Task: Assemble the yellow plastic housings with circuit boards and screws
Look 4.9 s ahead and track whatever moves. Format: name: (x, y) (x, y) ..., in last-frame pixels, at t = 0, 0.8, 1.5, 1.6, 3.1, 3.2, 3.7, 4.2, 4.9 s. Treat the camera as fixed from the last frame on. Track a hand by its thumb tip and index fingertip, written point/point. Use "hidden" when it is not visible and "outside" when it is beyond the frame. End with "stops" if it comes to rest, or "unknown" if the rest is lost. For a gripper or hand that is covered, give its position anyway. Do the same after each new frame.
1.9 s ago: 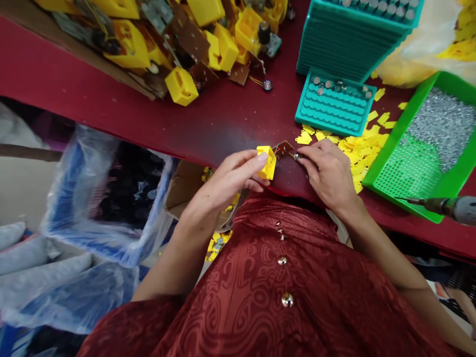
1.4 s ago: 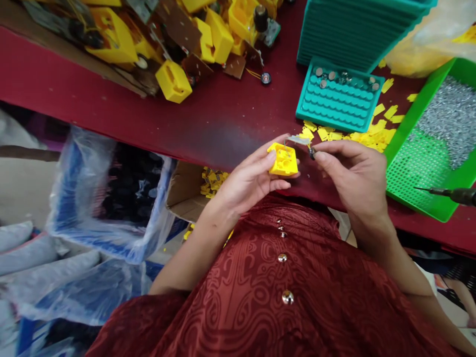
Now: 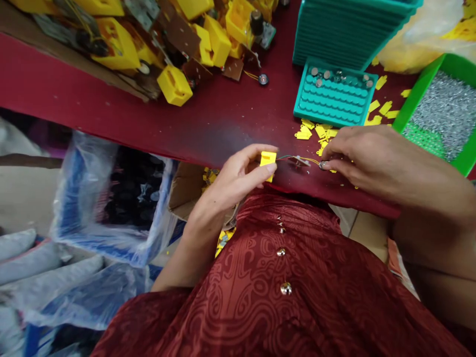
yellow plastic housing: (268, 165) (288, 164) (294, 165) (297, 165) (299, 169) (299, 169) (298, 175) (298, 180) (283, 169)
small wired circuit board: (298, 163) (300, 131) (294, 138) (298, 136) (302, 143) (301, 143) (305, 147) (301, 152) (284, 144)
small round wired buzzer: (324, 165) (309, 153) (300, 168) (302, 168) (306, 174) (305, 174) (305, 181) (298, 178) (288, 173)
left hand: (287, 164)/(281, 154) (289, 159)/(298, 153) (305, 165)/(298, 149) (307, 166)/(299, 150) (321, 173)/(307, 156) (321, 172)/(306, 155) (319, 178)/(310, 161) (322, 181)/(310, 167) (298, 168)/(293, 156)
right hand: (324, 164)/(334, 171) (311, 152)/(306, 154) (303, 170)/(297, 168) (305, 170)/(298, 170) (317, 177)/(305, 170) (324, 174)/(316, 159) (336, 154)/(328, 151) (304, 142)/(300, 142) (292, 154)/(284, 156)

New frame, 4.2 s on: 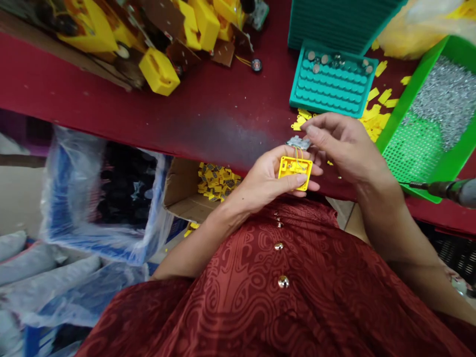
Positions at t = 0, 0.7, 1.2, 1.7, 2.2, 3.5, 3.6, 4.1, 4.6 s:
yellow plastic housing: (295, 173) (280, 161) (269, 161) (279, 167) (283, 168) (288, 161) (289, 162) (295, 163) (302, 168)
small wired circuit board: (298, 143) (280, 134) (264, 191) (282, 171) (289, 168) (289, 161) (289, 162) (296, 163) (303, 168)
small round wired buzzer: (295, 170) (285, 166) hidden hidden hidden hidden hidden hidden hidden
left hand: (320, 173)/(308, 159) (295, 160)/(290, 148) (283, 162)/(284, 144) (279, 167)/(291, 145) (293, 181)/(291, 148) (297, 157)/(292, 137) (297, 157)/(293, 137) (306, 160)/(300, 144) (315, 165)/(309, 151)
right hand: (301, 132)/(297, 133) (289, 144)/(281, 147) (279, 189)/(264, 199) (291, 170)/(283, 175) (297, 166)/(291, 168) (300, 154)/(290, 156) (300, 155)/(292, 157) (304, 159)/(296, 165) (311, 161)/(307, 165)

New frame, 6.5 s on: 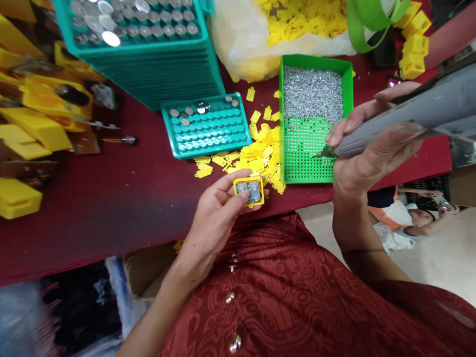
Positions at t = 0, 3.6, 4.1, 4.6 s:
yellow plastic housing: (248, 191) (269, 191) (209, 200) (201, 196)
small wired circuit board: (249, 191) (269, 191) hidden hidden
gray electric screwdriver: (409, 119) hidden hidden (337, 178)
left hand: (263, 187)/(251, 173) (269, 191)/(275, 180) (203, 188)/(221, 172) (185, 187)/(209, 186)

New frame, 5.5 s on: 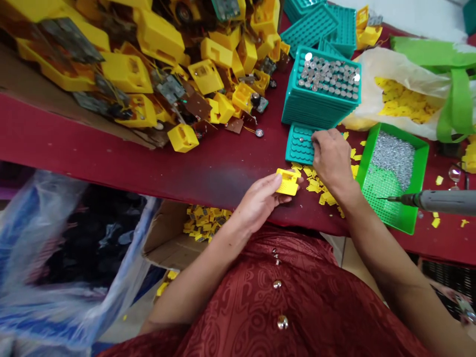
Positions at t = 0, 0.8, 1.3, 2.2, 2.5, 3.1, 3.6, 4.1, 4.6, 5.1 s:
yellow plastic housing: (287, 182) (287, 180) (288, 175) (283, 176) (287, 178) (273, 166) (288, 180) (270, 176) (266, 176) (274, 180)
silver button battery: hidden hidden (313, 159) (293, 173) (296, 170) (305, 168) hidden hidden hidden hidden
silver button battery: hidden hidden hidden hidden hidden (286, 166) (286, 166) (286, 166) (283, 170) (279, 175)
left hand: (289, 172)/(297, 176) (290, 172)/(291, 169) (289, 167)/(290, 163) (287, 172)/(287, 166) (289, 172)/(291, 169) (277, 172)/(277, 150) (298, 174)/(297, 176) (273, 170)/(274, 168) (270, 171)/(270, 168) (277, 175)/(280, 169)
right hand: (316, 143)/(308, 143) (313, 148)/(308, 150) (307, 153)/(309, 153) (285, 169)/(294, 167) (293, 168)/(298, 166) (305, 165)/(307, 165) (288, 172)/(287, 175) (297, 163)/(293, 168) (290, 164)/(285, 170) (278, 173)/(277, 175)

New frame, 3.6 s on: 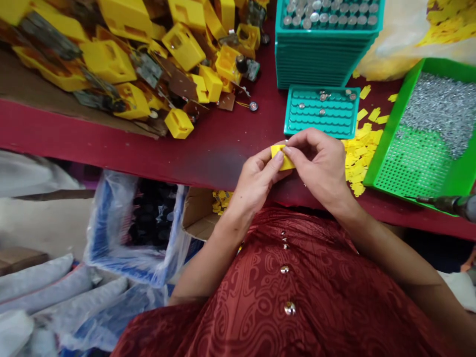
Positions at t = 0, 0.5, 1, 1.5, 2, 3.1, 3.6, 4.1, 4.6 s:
yellow plastic housing: (283, 157) (264, 154) (259, 155) (269, 158) (273, 158) (269, 145) (244, 135) (266, 137) (272, 140)
small wired circuit board: hidden hidden hidden hidden hidden (261, 140) (242, 133) hidden hidden
silver button battery: (286, 142) (286, 142) (280, 146) (273, 151) hidden hidden hidden hidden hidden
left hand: (292, 149)/(295, 152) (265, 146)/(269, 144) (260, 147)/(265, 145) (270, 152)/(276, 145) (273, 154)/(273, 140) (267, 155)/(275, 132) (258, 145)/(268, 133) (269, 137)/(268, 119) (268, 137)/(274, 125)
right hand: (284, 148)/(283, 151) (297, 137)/(293, 142) (291, 138)/(287, 146) (272, 150)/(270, 152) (274, 151)/(283, 156) (275, 149)/(267, 146) (290, 146)/(279, 142) (291, 144)/(283, 141) (295, 147)/(286, 154)

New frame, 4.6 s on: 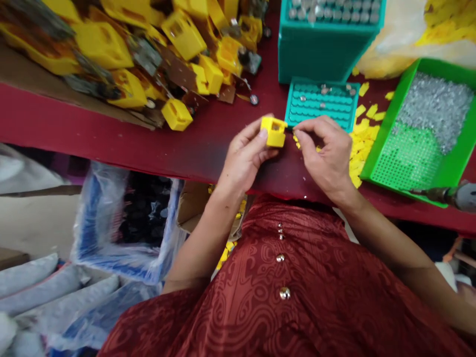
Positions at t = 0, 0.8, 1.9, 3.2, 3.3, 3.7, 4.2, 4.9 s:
yellow plastic housing: (273, 132) (268, 134) (277, 175) (255, 121) (261, 130) (268, 144) (265, 144) (247, 142)
left hand: (269, 129)/(275, 117) (259, 134)/(266, 118) (280, 179)/(277, 156) (263, 122)/(255, 102) (262, 126)/(262, 114) (273, 142)/(274, 130) (272, 145)/(270, 127) (244, 140)/(251, 127)
right hand: (296, 138)/(287, 145) (308, 203)/(302, 199) (310, 197)/(301, 196) (293, 137)/(284, 131) (291, 137)/(287, 134) (284, 135)/(289, 133) (271, 142)/(270, 142) (266, 97)/(263, 103)

